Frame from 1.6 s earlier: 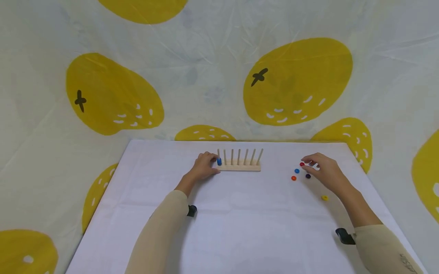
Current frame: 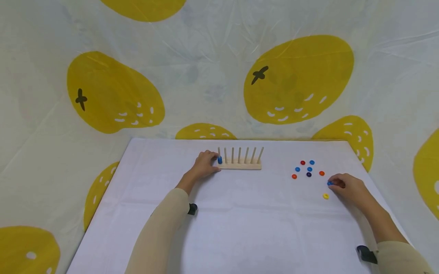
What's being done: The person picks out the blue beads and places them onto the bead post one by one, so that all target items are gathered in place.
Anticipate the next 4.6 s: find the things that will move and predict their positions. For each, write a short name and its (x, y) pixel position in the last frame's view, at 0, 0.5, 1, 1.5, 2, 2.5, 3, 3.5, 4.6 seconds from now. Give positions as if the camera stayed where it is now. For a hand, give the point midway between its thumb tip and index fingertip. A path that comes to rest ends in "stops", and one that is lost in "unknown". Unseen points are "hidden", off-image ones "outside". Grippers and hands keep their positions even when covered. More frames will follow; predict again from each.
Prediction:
blue bead: (330, 183) (327, 177) (309, 169) (283, 158) (255, 147) (233, 145) (219, 145) (219, 147) (220, 156)
right hand: (334, 186) (330, 180) (314, 172) (287, 160) (258, 150) (237, 147) (223, 146) (222, 149) (226, 150)

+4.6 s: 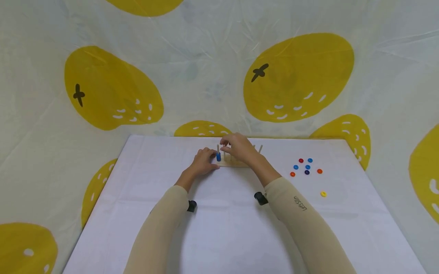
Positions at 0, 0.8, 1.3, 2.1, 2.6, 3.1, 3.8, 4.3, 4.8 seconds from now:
blue bead: (296, 167) (296, 167) (296, 167) (296, 167) (296, 166) (296, 167) (276, 154) (252, 147) (230, 143)
right hand: (225, 148) (260, 144) (290, 152) (301, 167) (300, 169) (300, 169) (281, 156) (256, 149) (234, 145)

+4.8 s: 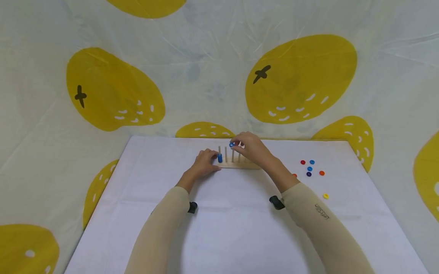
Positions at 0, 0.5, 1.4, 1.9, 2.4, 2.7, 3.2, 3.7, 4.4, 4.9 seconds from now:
blue bead: (232, 145) (221, 144) (220, 147) (220, 153) stops
right hand: (235, 147) (224, 146) (223, 149) (228, 146) (253, 143) (274, 144) (302, 155) (313, 166) (314, 171) (315, 171)

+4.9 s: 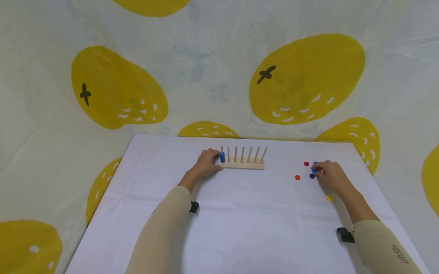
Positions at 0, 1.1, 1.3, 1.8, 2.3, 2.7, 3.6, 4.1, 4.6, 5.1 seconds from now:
blue bead: (314, 170) (294, 153) (281, 149) (248, 140) (226, 143) (221, 144) (222, 147) (222, 152) stops
right hand: (319, 173) (298, 155) (286, 150) (252, 143) (229, 144) (225, 146) (226, 149) (231, 146) (251, 144) (283, 145)

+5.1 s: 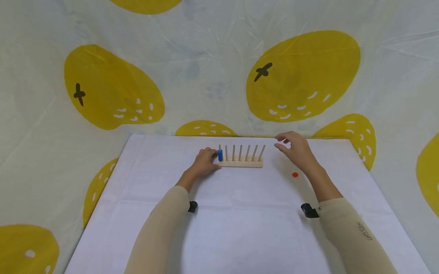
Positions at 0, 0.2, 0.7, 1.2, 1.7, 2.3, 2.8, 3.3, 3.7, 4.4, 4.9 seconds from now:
blue bead: (313, 160) (313, 160) (313, 160) (313, 160) (313, 160) (314, 162) (304, 155) (281, 144) (262, 140) (231, 141) (220, 144)
right hand: (281, 142) (293, 146) (316, 155) (320, 161) (319, 163) (318, 163) (309, 157) (286, 146) (267, 142) (235, 142) (224, 145)

